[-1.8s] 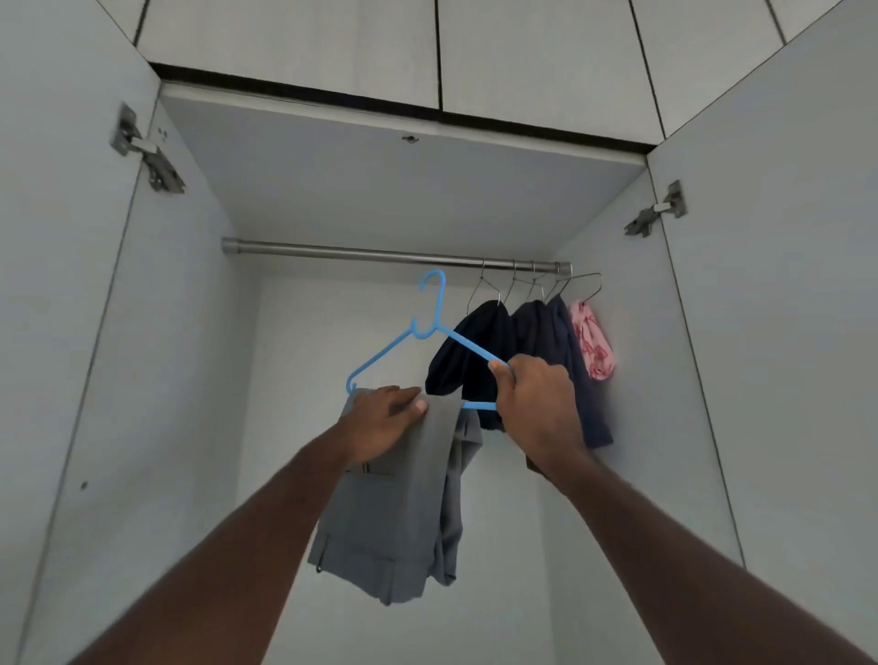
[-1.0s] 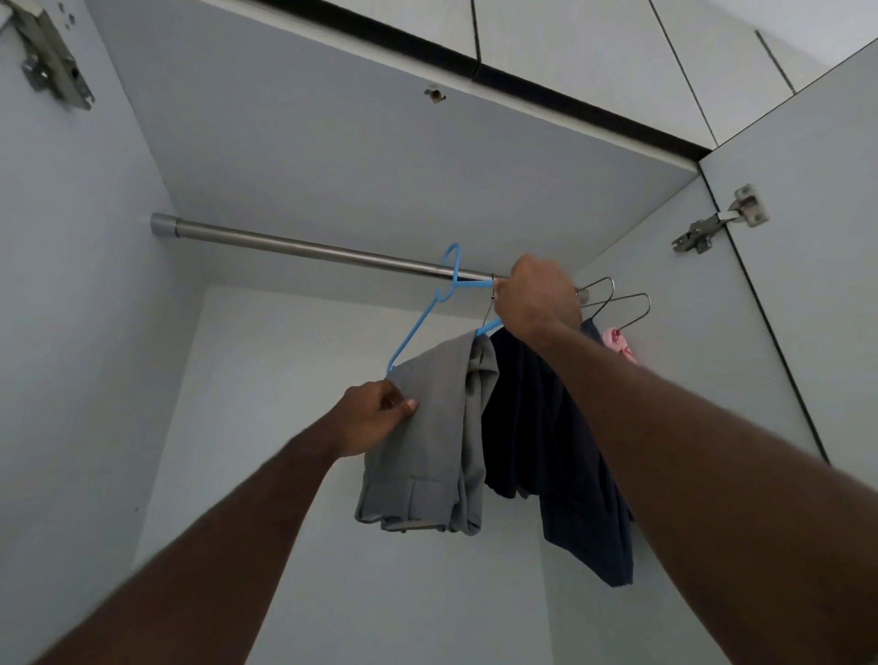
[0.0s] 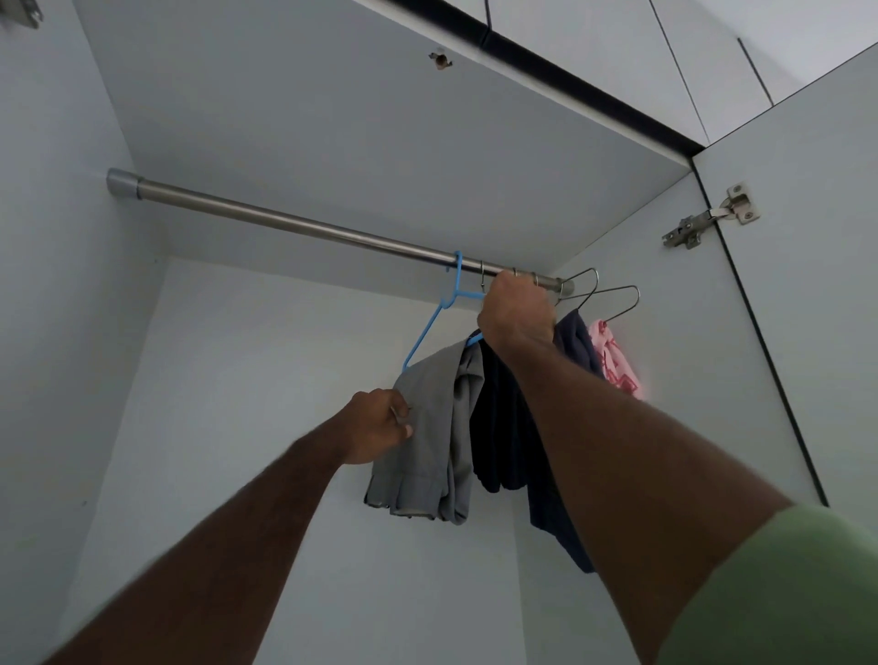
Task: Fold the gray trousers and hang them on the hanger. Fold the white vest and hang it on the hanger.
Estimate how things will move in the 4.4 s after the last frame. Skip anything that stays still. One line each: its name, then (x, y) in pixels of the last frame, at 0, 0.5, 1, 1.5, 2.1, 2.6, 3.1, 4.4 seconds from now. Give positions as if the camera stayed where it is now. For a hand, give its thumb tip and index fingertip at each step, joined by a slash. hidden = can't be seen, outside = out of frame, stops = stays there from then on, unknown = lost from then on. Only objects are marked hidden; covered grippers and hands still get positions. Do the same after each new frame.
gray trousers: (429, 436) (451, 438) (464, 401) hidden hidden hidden hidden hidden
blue plastic hanger: (451, 302) (473, 295) (506, 278) hidden hidden hidden hidden hidden
left hand: (407, 427)/(403, 417) (433, 404)/(427, 416) (556, 465)/(548, 486) outside unknown
right hand: (502, 302)/(503, 294) (522, 309)/(531, 311) (702, 448)/(703, 443) outside unknown

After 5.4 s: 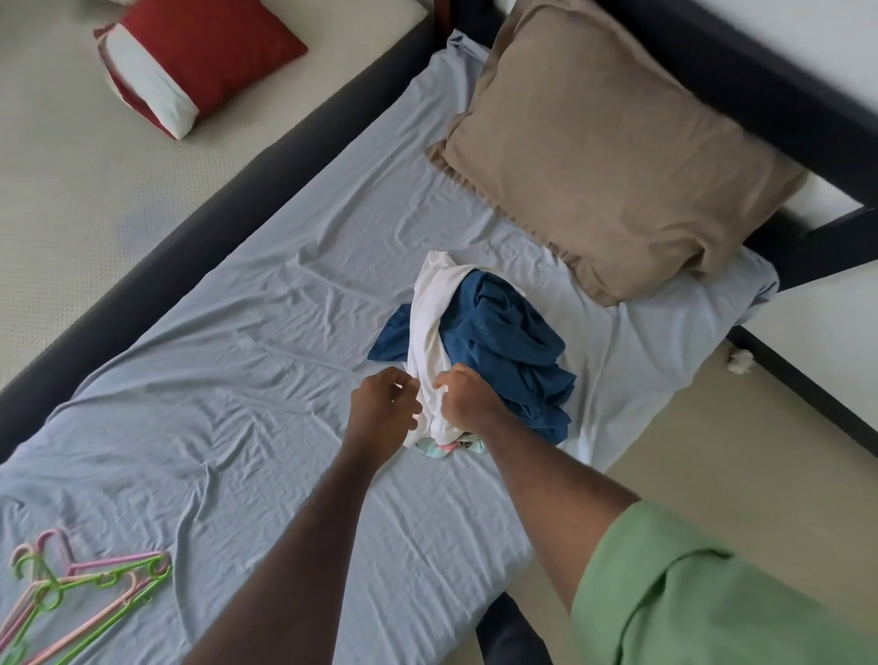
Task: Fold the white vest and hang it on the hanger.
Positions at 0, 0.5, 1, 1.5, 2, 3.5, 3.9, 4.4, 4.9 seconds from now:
white vest with mountain print: (431, 343) (430, 352) (389, 338) (369, 472) (329, 541) (182, 582) (216, 560) (177, 642) (233, 532)
left hand: (410, 383)/(414, 393) (391, 407)/(399, 420) (352, 361)/(384, 368) (333, 612)/(345, 534) (203, 631)/(212, 625) outside outside outside unknown
right hand: (452, 396)/(436, 387) (428, 324)/(424, 329) (377, 436)/(352, 435) (354, 483)/(347, 444) outside outside outside/(144, 613) unknown

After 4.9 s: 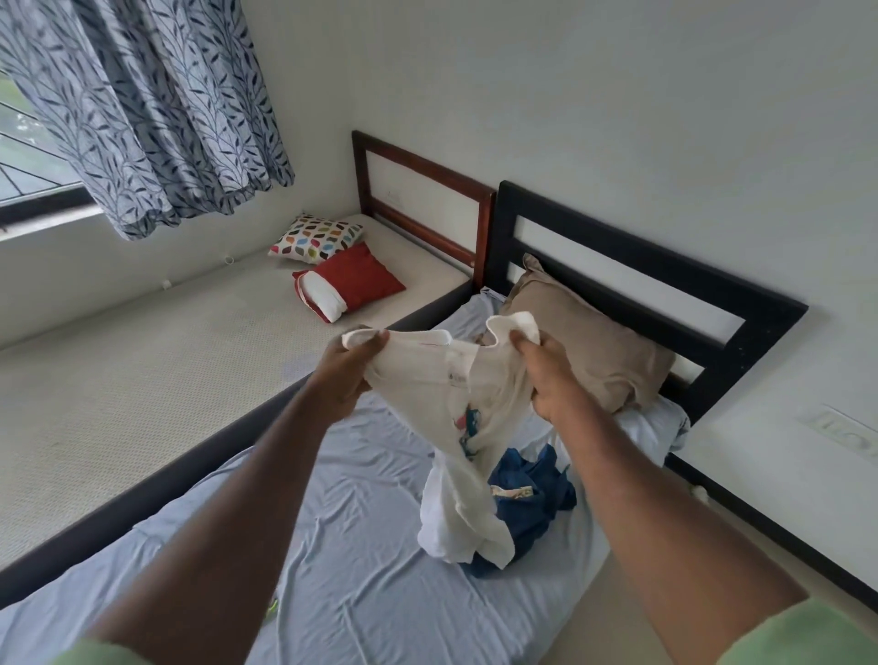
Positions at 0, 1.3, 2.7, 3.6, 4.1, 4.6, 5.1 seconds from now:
white vest with mountain print: (456, 418) (379, 408) (371, 399) (396, 585) (369, 635) (344, 599) (352, 555)
left hand: (386, 334)/(387, 338) (305, 270)/(323, 254) (220, 293)/(212, 287) (55, 508)/(73, 524) (32, 530)/(23, 532) (187, 504)/(190, 506) (231, 481)/(230, 488)
right hand: (508, 332)/(507, 332) (447, 267)/(436, 273) (488, 271)/(504, 251) (517, 369)/(511, 367) (452, 384)/(453, 387) (392, 416)/(400, 421) (370, 422)/(378, 424)

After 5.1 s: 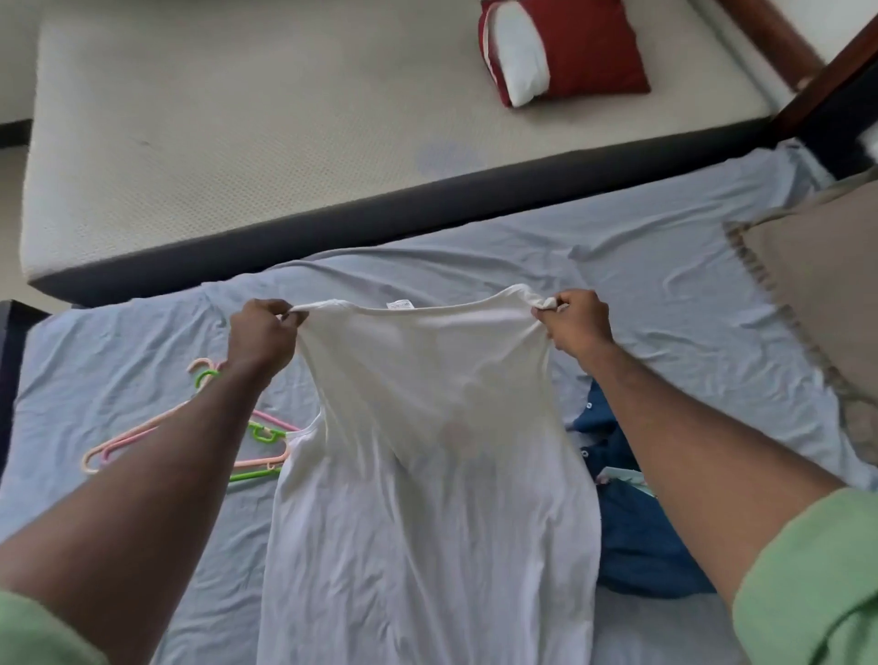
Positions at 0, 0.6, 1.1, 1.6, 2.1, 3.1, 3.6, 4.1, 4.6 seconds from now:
white vest with mountain print: (432, 487) (430, 509) (430, 509) (421, 521) (415, 533) (394, 545) (394, 544) (397, 550) (394, 556)
left hand: (300, 308)/(298, 316) (471, 450)/(467, 447) (598, 593)/(570, 586) (577, 597)/(572, 589) (559, 661)/outside outside outside outside outside
right hand: (534, 311)/(545, 320) (575, 414)/(568, 409) (573, 486)/(594, 473) (565, 473)/(572, 484) (573, 462)/(580, 475) outside outside outside outside

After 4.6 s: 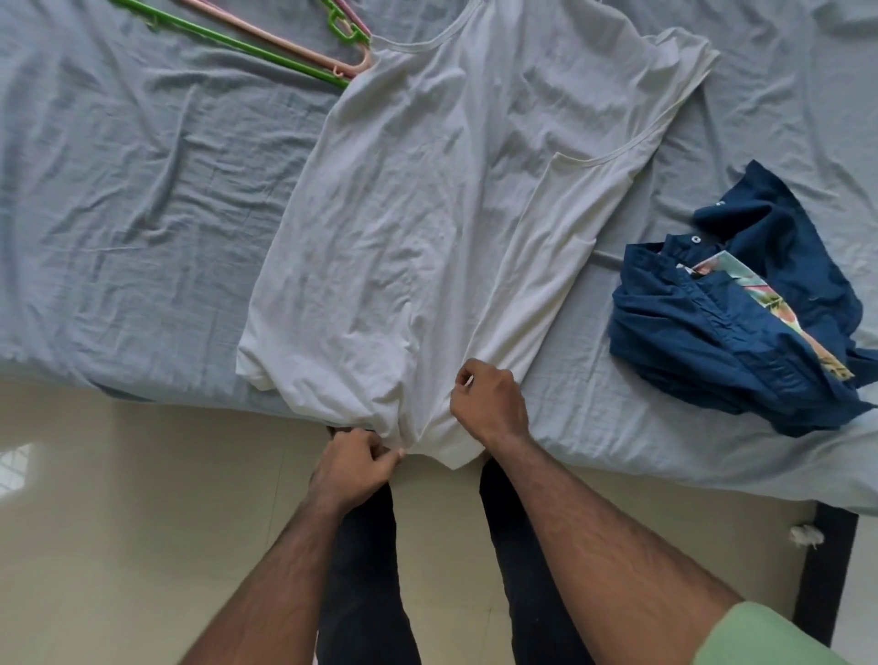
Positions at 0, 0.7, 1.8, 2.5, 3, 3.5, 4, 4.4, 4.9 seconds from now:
white vest with mountain print: (439, 240) (470, 211) (471, 222) (478, 240) (495, 203) (499, 210) (477, 251) (473, 268) (481, 258)
left hand: (401, 450)/(375, 469) (257, 356)/(238, 367) (354, 436)/(364, 406) (392, 329)/(385, 318) (405, 289)/(398, 265) (342, 373)/(338, 378) (313, 392)/(305, 386) (297, 404)/(287, 389) (265, 425)/(299, 402)
right hand: (464, 388)/(458, 386) (309, 238)/(290, 220) (413, 275)/(409, 268) (442, 181)/(443, 145) (502, 128)/(497, 114) (482, 404)/(508, 398) (472, 440)/(476, 454) (460, 463)/(488, 456) (481, 517)/(462, 455)

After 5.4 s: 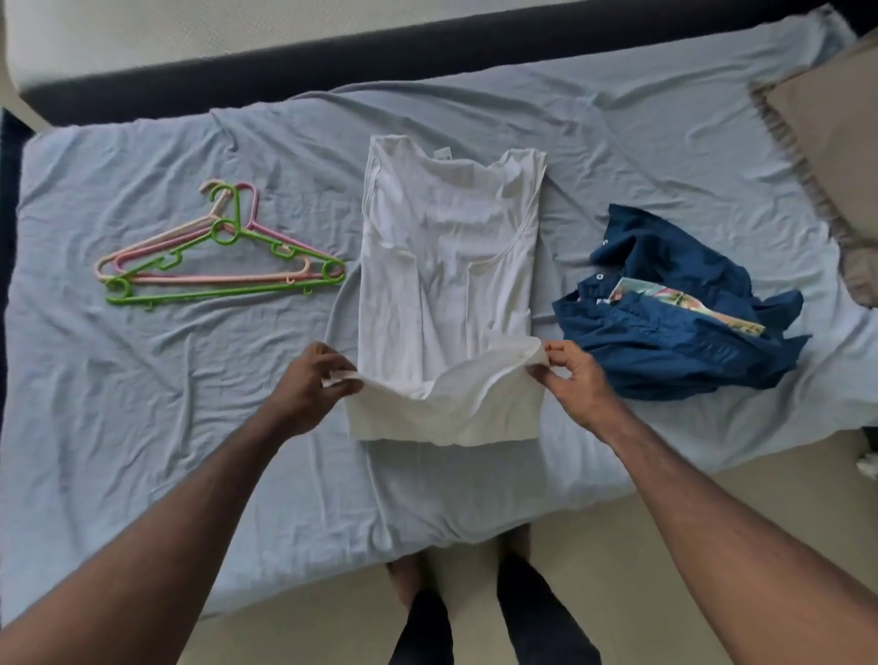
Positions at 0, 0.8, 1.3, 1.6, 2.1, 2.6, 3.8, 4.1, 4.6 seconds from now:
white vest with mountain print: (446, 302) (461, 225) (460, 235) (451, 225) (451, 225) (451, 225) (448, 223) (425, 252) (345, 337)
green plastic hanger: (225, 261) (225, 261) (225, 261) (225, 261) (237, 256) (235, 270) (322, 370) (330, 376) (287, 420)
left hand: (357, 390)/(358, 380) (391, 153)/(398, 143) (399, 216)/(377, 203) (380, 226)/(374, 228) (253, 269)/(246, 271) (193, 296)/(171, 280) (230, 347)/(247, 352) (241, 358)/(261, 362) (206, 406)/(232, 409)
right hand: (527, 368)/(530, 360) (544, 157)/(537, 157) (519, 180)/(532, 165) (476, 211)/(475, 202) (334, 250)/(325, 243) (305, 255)/(303, 251) (432, 305)/(431, 304) (371, 322)/(373, 318) (267, 432)/(254, 424)

